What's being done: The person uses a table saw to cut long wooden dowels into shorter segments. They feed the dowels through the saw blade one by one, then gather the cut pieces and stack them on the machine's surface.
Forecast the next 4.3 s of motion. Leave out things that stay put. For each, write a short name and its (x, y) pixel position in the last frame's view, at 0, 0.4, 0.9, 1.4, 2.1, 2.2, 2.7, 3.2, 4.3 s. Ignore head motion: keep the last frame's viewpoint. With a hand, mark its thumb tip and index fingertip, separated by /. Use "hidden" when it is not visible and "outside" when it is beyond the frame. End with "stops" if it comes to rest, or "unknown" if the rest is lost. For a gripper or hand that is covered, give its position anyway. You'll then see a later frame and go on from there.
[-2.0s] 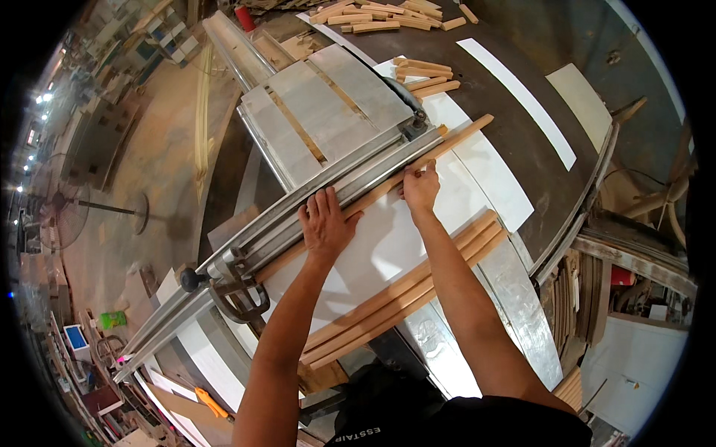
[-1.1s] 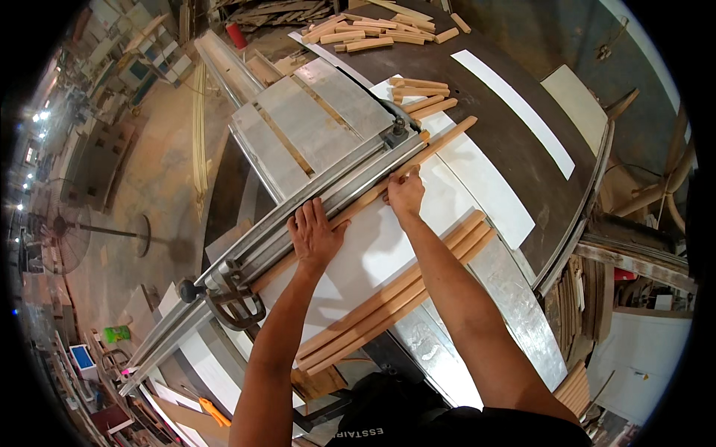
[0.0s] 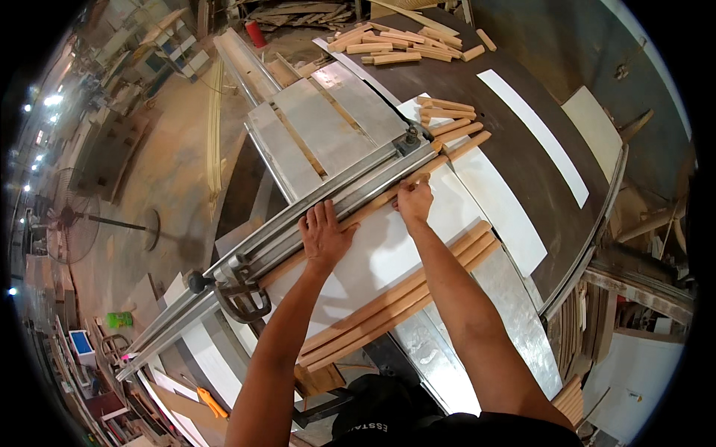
long wooden dowel: (370, 208) (367, 206) (363, 209) (360, 217) (389, 271) (390, 281) (418, 316) (466, 365) (494, 406)
bunch of wooden dowels: (401, 303) (401, 303) (401, 303) (401, 303) (401, 303) (406, 309) (427, 325) (468, 373) (491, 408)
sliding saw table with metal fence: (362, 239) (360, 239) (360, 243) (359, 248) (367, 255) (367, 255) (376, 265) (395, 247) (395, 247)
left hand: (356, 226)/(327, 200) (355, 222)/(330, 200) (358, 221)/(333, 201) (359, 222)/(334, 201) (394, 301)/(376, 266) (404, 312)/(385, 276) (424, 347)/(414, 319) (467, 391)/(469, 367) (473, 433)/(493, 416)
right hand: (402, 183)/(419, 176) (402, 178)/(414, 177) (405, 179)/(415, 179) (407, 180)/(418, 180) (470, 267)/(483, 250) (479, 318)/(491, 303) (449, 403)/(472, 393) (446, 430)/(459, 420) outside/(442, 445)

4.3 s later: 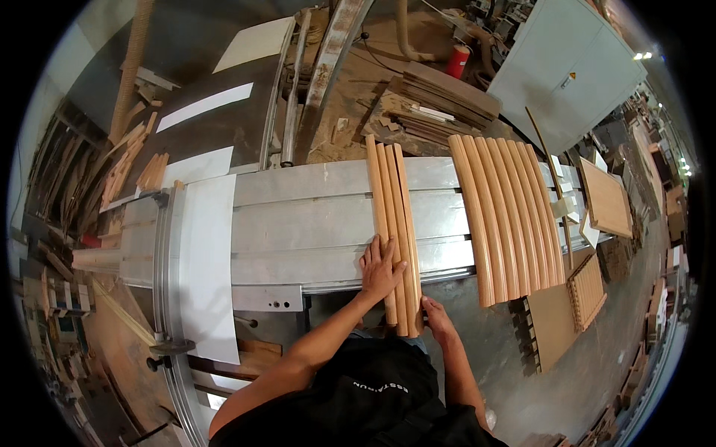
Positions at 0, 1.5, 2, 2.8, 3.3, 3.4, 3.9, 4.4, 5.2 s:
long wooden dowel: (381, 232) (376, 239) (384, 249) (417, 240) (439, 227) (442, 227) (435, 224) (434, 220) hidden
bunch of wooden dowels: (398, 236) (398, 245) (402, 243) (431, 237) (453, 226) (457, 227) (454, 222) (449, 219) hidden
left hand: (406, 264)/(394, 237) (393, 289)/(399, 289) (410, 312)/(404, 320) (422, 241)/(412, 220) (437, 231)/(430, 207) (438, 232)/(432, 208) (432, 226)/(426, 200) (433, 219)/(428, 196) (555, 338)/(563, 326)
right hand: (425, 299)/(417, 299) (412, 338)/(398, 347) (432, 334)/(410, 332) (462, 327)/(446, 312) (485, 317)/(471, 299) (485, 317)/(470, 300) (477, 310)/(464, 295) (481, 317)/(470, 314) (384, 403)/(375, 399)

